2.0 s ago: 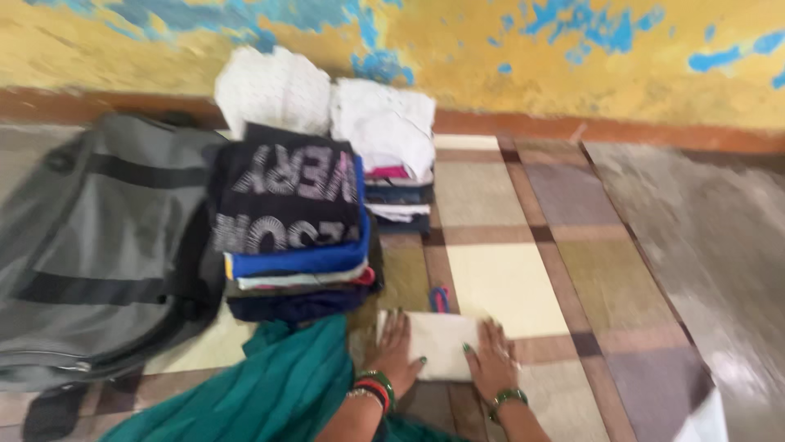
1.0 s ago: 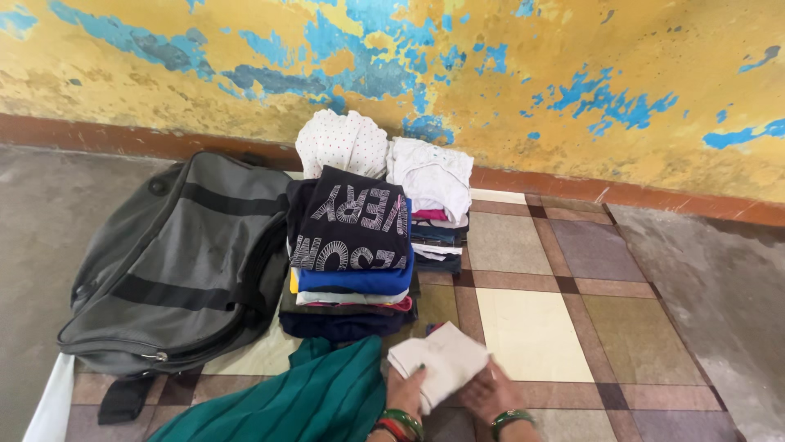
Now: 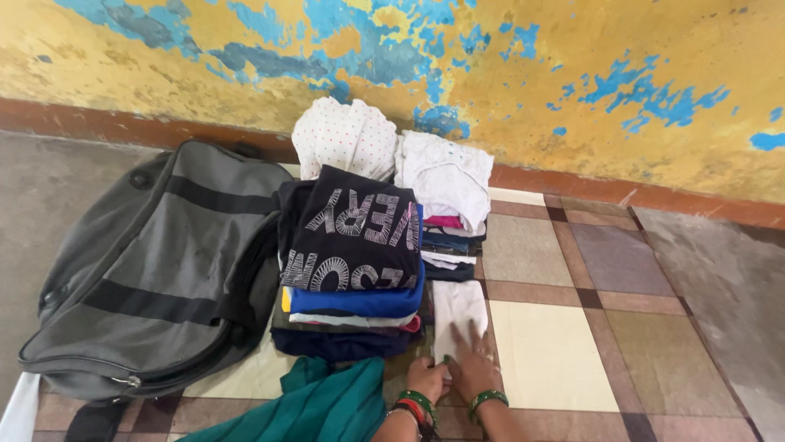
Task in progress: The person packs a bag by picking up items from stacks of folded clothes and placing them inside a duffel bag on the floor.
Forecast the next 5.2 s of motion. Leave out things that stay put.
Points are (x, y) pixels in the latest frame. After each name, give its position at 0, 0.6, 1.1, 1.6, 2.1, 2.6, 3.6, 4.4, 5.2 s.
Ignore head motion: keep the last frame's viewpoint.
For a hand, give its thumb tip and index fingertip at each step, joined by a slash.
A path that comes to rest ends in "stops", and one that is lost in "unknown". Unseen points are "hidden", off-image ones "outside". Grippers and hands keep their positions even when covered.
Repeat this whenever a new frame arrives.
grey duffel bag: (159, 268) (159, 268) (159, 268) (159, 268) (158, 279) (160, 294) outside outside (16, 269)
folded black printed and blue shirts: (352, 239) (352, 239) (362, 234) (359, 243) (375, 253) stops
stack of folded clothes with pale green shorts: (347, 331) (347, 331) (367, 335) (346, 335) (361, 342) stops
left hand: (446, 362)/(446, 365) (432, 364)/(427, 343) (334, 231)/(302, 204) (295, 248)/(289, 228) (225, 310)/(212, 309) (97, 234)/(81, 241) outside outside/(115, 419) unknown
right hand: (451, 361)/(461, 323) (452, 367)/(459, 338) (386, 247)/(398, 209) (373, 263)/(377, 230) (377, 311)/(389, 273) (376, 317)/(392, 278) (210, 385)/(188, 348) (195, 404)/(174, 390) (246, 367)/(277, 363)

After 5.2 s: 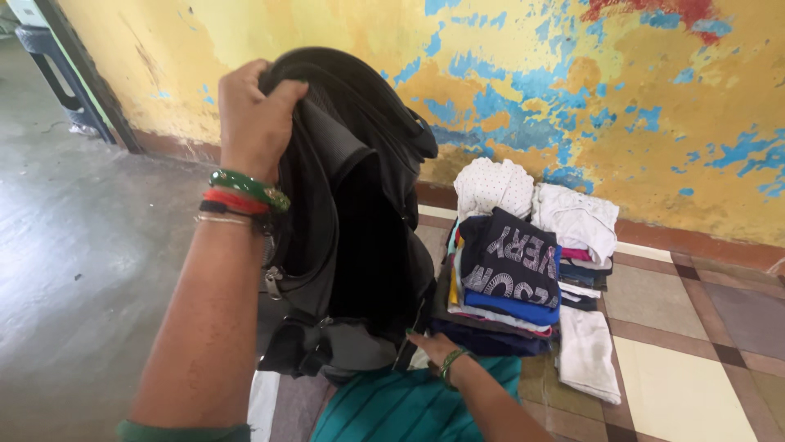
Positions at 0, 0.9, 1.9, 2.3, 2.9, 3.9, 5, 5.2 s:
grey duffel bag: (350, 221) (367, 231) outside outside outside outside outside (745, 441)
left hand: (301, 85)/(299, 86) (337, 48)/(315, 22) outside outside outside/(781, 362) (590, 369)/(570, 373) (550, 380)/(546, 373) (465, 310)/(469, 311)
right hand: (411, 333)/(425, 344) (423, 281)/(411, 284) outside outside outside outside outside (652, 377)/(661, 366)

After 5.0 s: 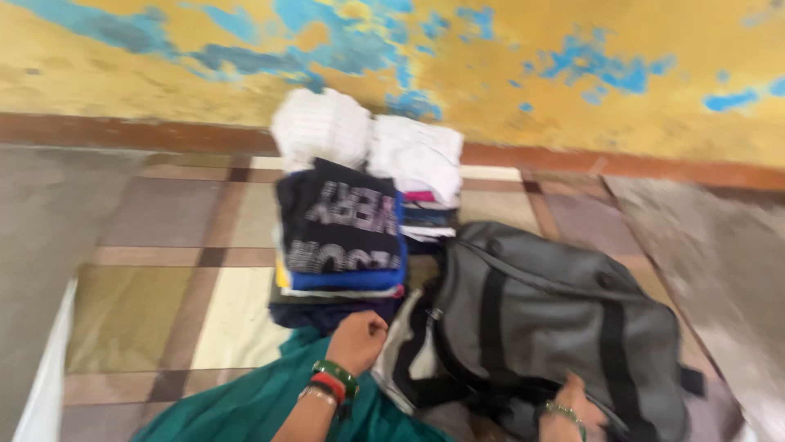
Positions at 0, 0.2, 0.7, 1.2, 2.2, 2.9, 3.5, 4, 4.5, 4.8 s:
small folded white cloth: (402, 354) (402, 354) (402, 354) (402, 354) (402, 354) (410, 340) (409, 326) (378, 310) (364, 296) (363, 294)
folded black printed and blue shirts: (341, 227) (341, 227) (338, 240) (241, 231) (241, 215) stops
stack of folded clothes with pale green shorts: (334, 304) (334, 304) (340, 318) (256, 314) (249, 297) stops
left hand: (384, 337)/(382, 328) (278, 291)/(286, 289) (270, 277)/(267, 269) (194, 291)/(201, 292) (214, 326)/(196, 324) (399, 333)/(393, 314) (399, 332)/(385, 318) (366, 288)/(369, 295) (365, 291)/(335, 276) (366, 303)/(333, 282)
right hand: (564, 379)/(587, 395) (475, 303)/(483, 288) (393, 274)/(385, 279) (295, 257)/(298, 248) (431, 349)/(437, 326) (461, 405)/(470, 359) (492, 408)/(528, 359) (484, 410)/(499, 375) (476, 412)/(494, 374) (474, 412)/(491, 373)

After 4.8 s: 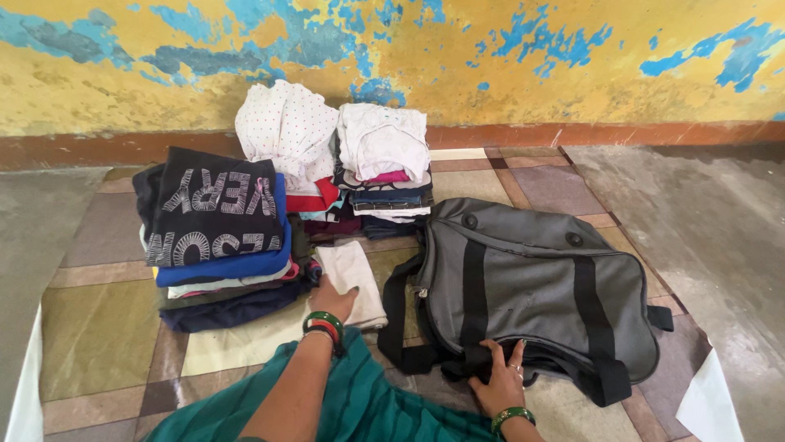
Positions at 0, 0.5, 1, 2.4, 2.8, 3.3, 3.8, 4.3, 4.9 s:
grey duffel bag: (537, 295) (537, 295) (535, 290) (523, 289) (519, 300) (519, 300) (528, 284) (536, 273) (523, 272)
left hand: (355, 290)/(320, 274) (382, 273)/(365, 250) (417, 329)/(404, 285) (448, 229)/(442, 230) (439, 336)/(447, 315) (443, 329)/(418, 321) (429, 272)/(421, 266) (469, 329)/(473, 324) (504, 255)/(509, 254)
right hand: (471, 380)/(483, 341) (474, 359)/(484, 324) (476, 327)/(477, 315) (564, 251)/(594, 243) (506, 358)/(518, 336) (500, 339)/(510, 304) (607, 214)/(603, 198) (602, 190)/(600, 176) (574, 245)/(575, 227)

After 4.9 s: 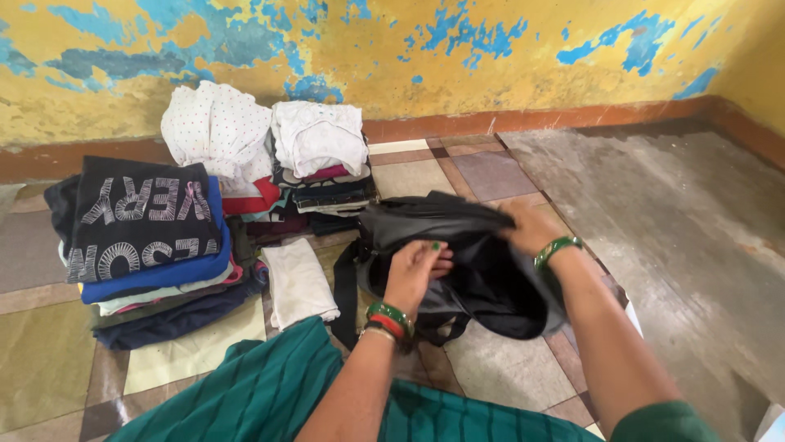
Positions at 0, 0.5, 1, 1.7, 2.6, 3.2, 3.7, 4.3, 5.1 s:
grey duffel bag: (464, 264) (478, 242) (477, 228) (478, 303) (460, 281) stops
folded black printed and blue shirts: (145, 223) (145, 223) (145, 223) (145, 223) (145, 223) (137, 225) (123, 239) (202, 329) (493, 326)
left hand: (435, 248)/(442, 248) (452, 327)/(451, 280) (454, 315)/(454, 307) (426, 386)/(442, 374) (199, 272)/(174, 257) (96, 256)/(62, 267) (38, 277)/(98, 282) (180, 333)/(183, 305) (403, 315)/(405, 323)
right hand: (499, 233)/(499, 217) (536, 172)/(534, 152) (544, 140)/(548, 123) (505, 229)/(505, 205) (344, 286)/(352, 259) (191, 218)/(194, 227) (173, 226)/(171, 225) (255, 309)/(247, 309) (522, 334)/(509, 325)

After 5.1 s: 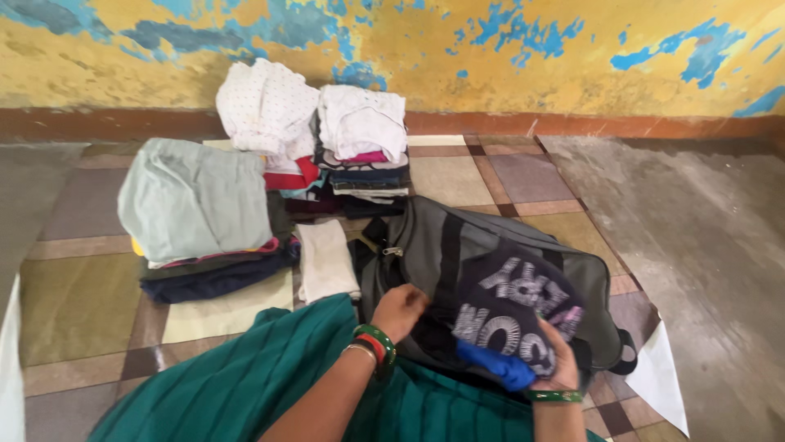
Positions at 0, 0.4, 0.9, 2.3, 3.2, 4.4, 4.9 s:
grey duffel bag: (497, 282) (497, 282) (487, 271) (521, 255) (497, 284) (489, 283) (489, 283)
small folded white cloth: (326, 260) (326, 260) (326, 260) (326, 260) (326, 260) (359, 238) (511, 323)
folded black printed and blue shirts: (515, 313) (546, 321) (534, 317) (439, 285) hidden hidden hidden
small pink and blue garment: (292, 249) (292, 249) (292, 249) (292, 249) (292, 249) hidden (468, 298)
left hand: (427, 292)/(427, 301) (436, 319)/(457, 285) (464, 283)/(471, 270) (492, 182)/(491, 173) (457, 299)/(460, 285) (352, 246)/(350, 223) (452, 309)/(442, 309)
right hand: (544, 324)/(531, 315) (572, 333)/(556, 323) (562, 333)/(544, 323) (450, 270)/(479, 271) (428, 332)/(444, 322) (442, 321)/(415, 329) (524, 317)/(515, 306)

